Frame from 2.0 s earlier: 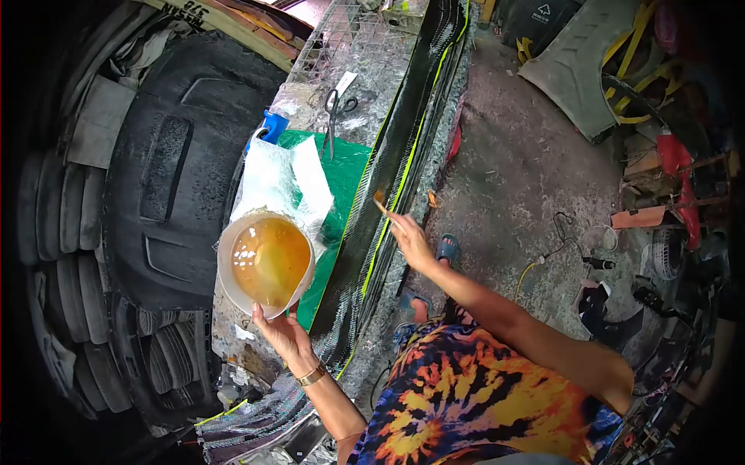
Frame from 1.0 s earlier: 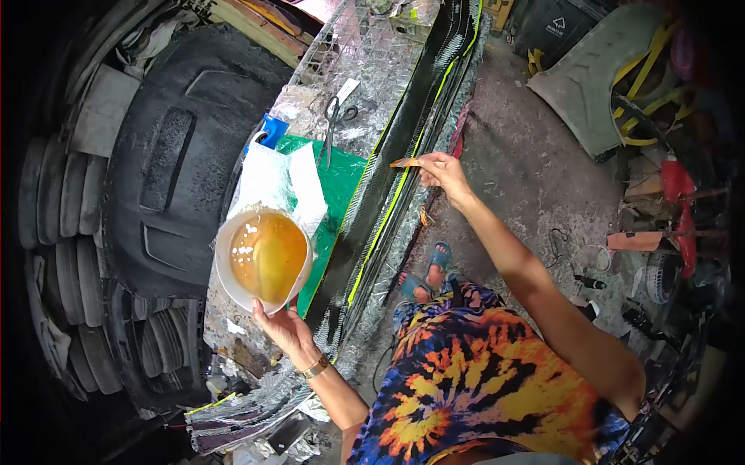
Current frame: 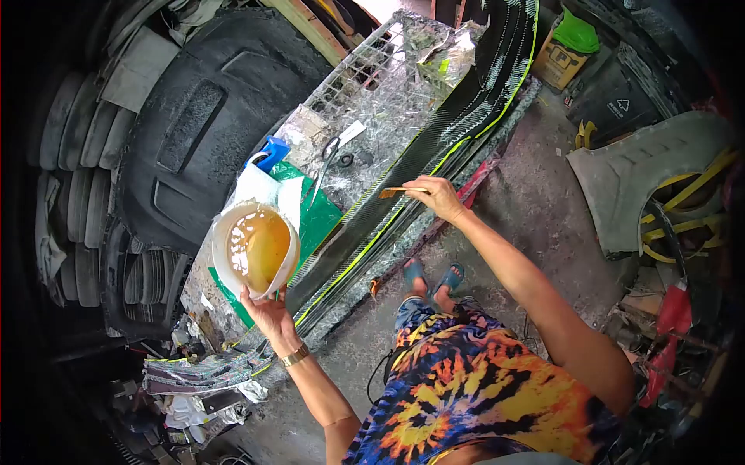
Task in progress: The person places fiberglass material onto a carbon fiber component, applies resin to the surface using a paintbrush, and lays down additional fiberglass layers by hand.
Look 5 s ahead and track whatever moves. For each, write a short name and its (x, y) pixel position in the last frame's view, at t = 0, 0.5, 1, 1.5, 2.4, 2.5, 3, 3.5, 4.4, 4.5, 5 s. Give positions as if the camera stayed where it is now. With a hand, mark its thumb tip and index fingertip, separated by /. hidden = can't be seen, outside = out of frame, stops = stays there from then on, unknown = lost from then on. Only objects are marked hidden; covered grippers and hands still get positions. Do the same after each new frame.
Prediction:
white plastic resin bowl: (256, 249) (309, 150) (359, 109) (383, 108) (374, 89) (382, 96) (418, 118) (391, 143) (387, 143) (394, 135) (415, 103)
paintbrush with orange bristles: (402, 189) (442, 132) (452, 135) (474, 119) (452, 38) (435, 49) (465, 57) (496, 74) (491, 76) (495, 72) (455, 73)
left hand: (241, 289)/(246, 273) (283, 179)/(293, 173) (338, 126)/(339, 129) (362, 117)/(363, 124) (349, 109)/(349, 121) (361, 118)/(357, 129) (415, 142)/(403, 158) (391, 170)/(385, 184) (385, 173)/(372, 187) (391, 164)/(379, 178) (413, 124)/(394, 144)
right hand: (408, 193)/(408, 186) (454, 138)/(453, 130) (460, 138)/(457, 134) (481, 117)/(481, 115) (469, 31)/(460, 31) (446, 43)/(437, 40) (472, 41)/(467, 48) (508, 75)/(502, 69) (503, 79)/(499, 73) (507, 74)/(502, 69) (461, 70)/(454, 68)

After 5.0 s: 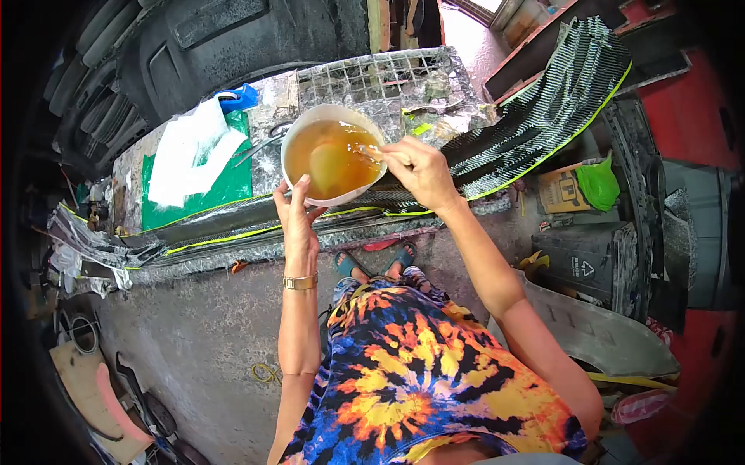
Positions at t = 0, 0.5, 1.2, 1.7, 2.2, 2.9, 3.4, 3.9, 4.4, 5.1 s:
white plastic resin bowl: (333, 156) (321, 153) (297, 154) (294, 156) (302, 153) (324, 148) (311, 108) (312, 119) (313, 124) (312, 126)
paintbrush with orange bristles: (382, 156) (441, 191) (412, 193) (360, 197) (434, 196) (475, 181) (457, 121) (316, 100) (345, 83) (428, 112)
left hand: (304, 178)/(294, 178) (291, 176)/(281, 178) (267, 180)/(263, 182) (265, 182)/(262, 182) (269, 178)/(266, 175) (288, 172)/(283, 169) (280, 121)/(281, 124) (295, 126)/(301, 131) (292, 124)/(305, 136) (174, 231)/(181, 221)
right hand: (389, 157)/(387, 149) (451, 191)/(448, 191) (421, 201)/(422, 194) (369, 206)/(366, 197) (442, 207)/(438, 198) (485, 185)/(483, 180) (471, 131)/(465, 122) (328, 101)/(331, 98) (362, 98)/(363, 94) (410, 112)/(413, 116)

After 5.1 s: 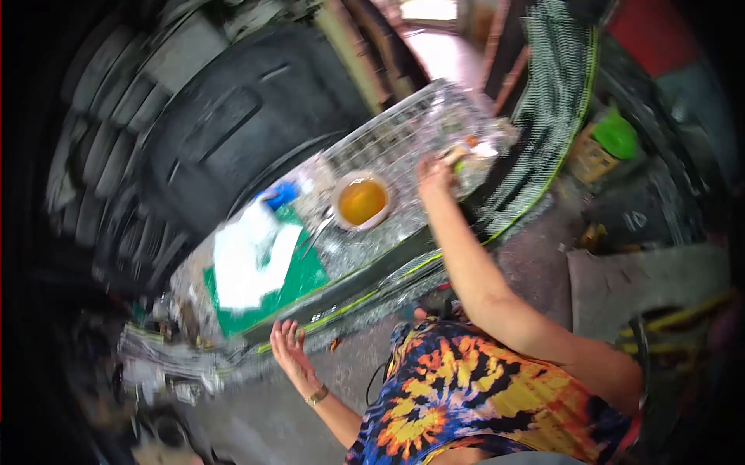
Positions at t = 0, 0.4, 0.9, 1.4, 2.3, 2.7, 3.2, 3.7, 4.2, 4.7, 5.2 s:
paintbrush with orange bristles: (456, 152) (459, 167) stops
white fiberglass mat sheet: hidden hidden hidden (230, 274) (461, 323) (461, 299) (421, 328) (411, 417) (427, 386) (401, 370) (450, 324)
left hand: (276, 333)/(277, 322) (232, 315)/(233, 306) (267, 283)/(262, 270) (225, 284)/(223, 285) (446, 332)/(441, 336) (456, 314)/(456, 307) (423, 345)/(417, 334) (439, 377)/(436, 370) (421, 380)/(414, 378) (386, 353)/(389, 354) (459, 315)/(454, 313)
right hand: (440, 158)/(443, 159) (458, 161)/(445, 162) (388, 199)/(397, 187) (366, 303)/(364, 300) (491, 300)/(480, 296) (485, 312)/(474, 307) (466, 361)/(458, 354) (457, 391)/(442, 389) (439, 379)/(444, 372) (457, 308)/(456, 312) (458, 306)/(455, 301)

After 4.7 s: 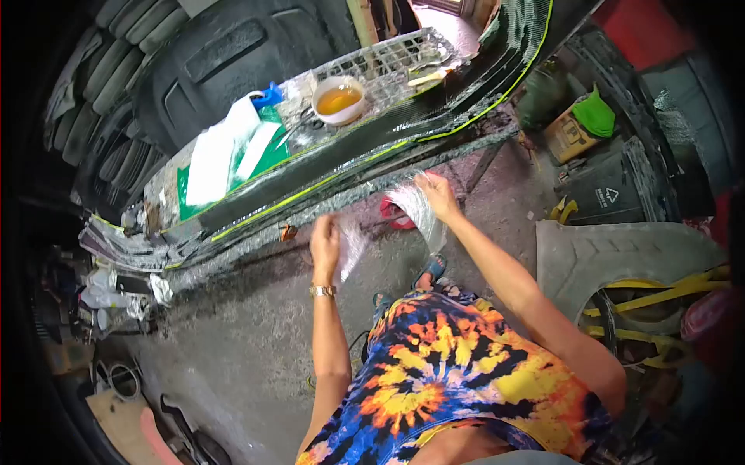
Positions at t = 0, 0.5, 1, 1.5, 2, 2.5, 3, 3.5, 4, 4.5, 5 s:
white fiberglass mat sheet: (348, 245) (405, 198) (370, 150) (370, 157) (365, 157) (380, 165) (394, 253) (436, 216) (407, 229) (418, 261) (420, 216)
thin frayed fiberglass patch: (420, 214) (431, 215) hidden hidden hidden hidden (441, 156) (443, 162) (407, 119) (414, 115) (415, 111)
left hand: (335, 219)/(338, 223) (415, 184)/(410, 186) (357, 144)/(368, 152) (350, 145)/(357, 157) (337, 163)/(347, 155) (367, 165)/(377, 179) (376, 239)/(349, 241) (421, 180)/(422, 182) (388, 206)/(379, 199) (394, 240)/(387, 235) (415, 207)/(402, 196)
right hand: (413, 182)/(413, 190) (415, 181)/(413, 181) (371, 142)/(374, 148) (364, 150)/(360, 151) (361, 134)/(363, 142) (376, 159)/(377, 160) (432, 148)/(432, 149) (459, 143)/(453, 140) (426, 102)/(426, 103) (428, 98)/(429, 90) (439, 128)/(434, 117)

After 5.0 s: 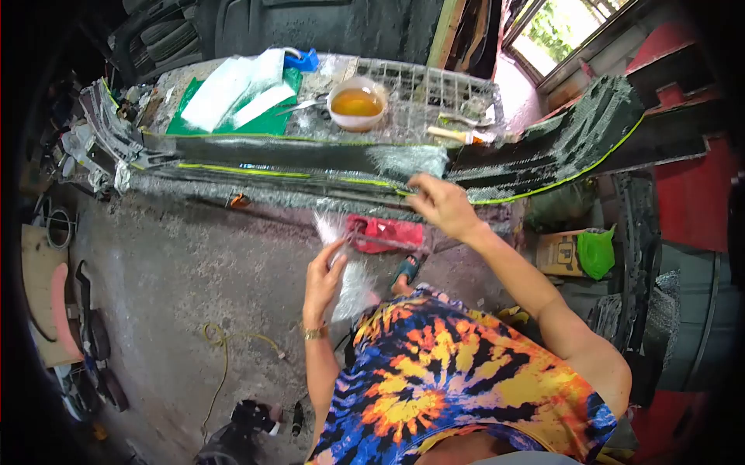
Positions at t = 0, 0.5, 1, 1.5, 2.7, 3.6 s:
white fiberglass mat sheet: (346, 270) (367, 235) (369, 238) (387, 260) (332, 235) (353, 234)
narrow wispy fiberglass strip: hidden hidden hidden hidden (375, 155) (407, 179)
left hand: (346, 259)/(342, 240) (370, 235)/(347, 209) (373, 236)/(340, 219) (340, 242)/(365, 238) (355, 212)/(350, 213) (388, 212)/(386, 206)
right hand: (411, 200)/(415, 186) (380, 262)/(386, 238) (384, 250)/(384, 240) (400, 238)/(392, 229) (411, 172)/(403, 163) (432, 189)/(440, 193)

